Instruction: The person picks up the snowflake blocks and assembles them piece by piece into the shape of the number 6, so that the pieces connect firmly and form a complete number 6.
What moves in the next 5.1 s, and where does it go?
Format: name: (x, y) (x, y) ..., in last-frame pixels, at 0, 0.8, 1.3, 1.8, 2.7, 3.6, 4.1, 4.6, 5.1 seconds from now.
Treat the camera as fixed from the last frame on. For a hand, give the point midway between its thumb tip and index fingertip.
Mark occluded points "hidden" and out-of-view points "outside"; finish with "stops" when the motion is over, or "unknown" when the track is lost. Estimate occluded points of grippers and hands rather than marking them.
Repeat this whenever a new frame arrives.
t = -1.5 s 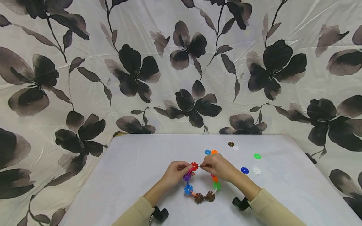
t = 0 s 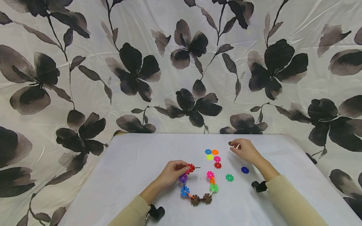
white snowflake block: (236, 148) (236, 148) (232, 153) (226, 157) (210, 164) (203, 164) stops
right hand: (224, 147) (230, 148) (228, 151) (220, 155) (205, 164) (199, 166) (198, 166) (199, 166) (210, 161)

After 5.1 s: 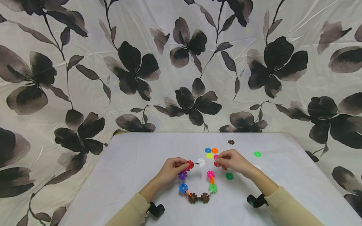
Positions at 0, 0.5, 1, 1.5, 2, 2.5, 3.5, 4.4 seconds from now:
right hand: (210, 160) (215, 162) (224, 161) (238, 155) (251, 152) (265, 151) (261, 152) (253, 153)

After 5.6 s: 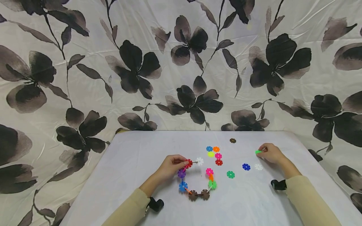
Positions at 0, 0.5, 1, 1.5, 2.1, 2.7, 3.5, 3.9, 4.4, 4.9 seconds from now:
light green snowflake block: (259, 152) (259, 152) (241, 154) (225, 158) (208, 163) (205, 162) (204, 163) stops
left hand: (183, 162) (183, 162) (183, 162) (183, 162) (184, 161) (186, 159) (191, 158) stops
right hand: (252, 151) (252, 153) (236, 155) (220, 160) (205, 166) (202, 166) (201, 166) stops

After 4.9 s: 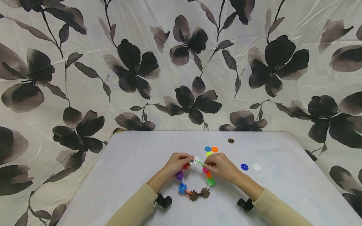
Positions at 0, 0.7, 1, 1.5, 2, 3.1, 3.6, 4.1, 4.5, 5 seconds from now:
multicolored snowflake block assembly: (195, 180) (194, 180) (195, 178) (197, 176) (198, 175) (201, 172) stops
white snowflake block: (196, 159) (195, 160) (196, 160) (198, 158) (200, 157) (208, 157) stops
light green snowflake block: (200, 163) (200, 163) (200, 163) (202, 162) (203, 161) (212, 160) (210, 160) stops
white snowflake block: (257, 167) (257, 167) (257, 167) (257, 167) (257, 167) (257, 167) (257, 167) (257, 167) (257, 167) (245, 163)
right hand: (198, 165) (202, 169) (203, 168) (204, 164) (204, 164) (212, 166) (222, 155) (240, 159) (251, 166) (240, 164)

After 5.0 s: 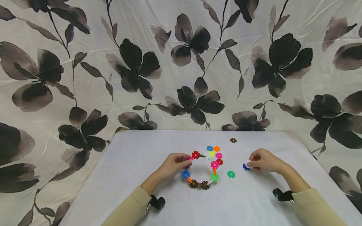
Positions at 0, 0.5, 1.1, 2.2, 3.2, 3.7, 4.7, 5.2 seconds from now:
white snowflake block: (247, 164) (219, 152) (210, 156) (210, 156) (191, 158) (188, 161) stops
left hand: (187, 160) (187, 159) (186, 162) (182, 165) stops
right hand: (242, 164) (215, 152) (205, 156) (205, 154) (186, 154) (183, 156) (183, 157) (183, 159)

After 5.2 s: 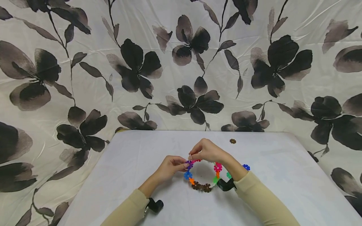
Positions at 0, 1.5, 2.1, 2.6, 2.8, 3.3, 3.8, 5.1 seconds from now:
red snowflake block: (219, 162) (219, 162) (219, 162) (219, 162) (218, 161) (218, 159) (219, 156) (195, 149)
right hand: (184, 157) (210, 149) (213, 160) (213, 163) (214, 162) (214, 159) (215, 155) (191, 148)

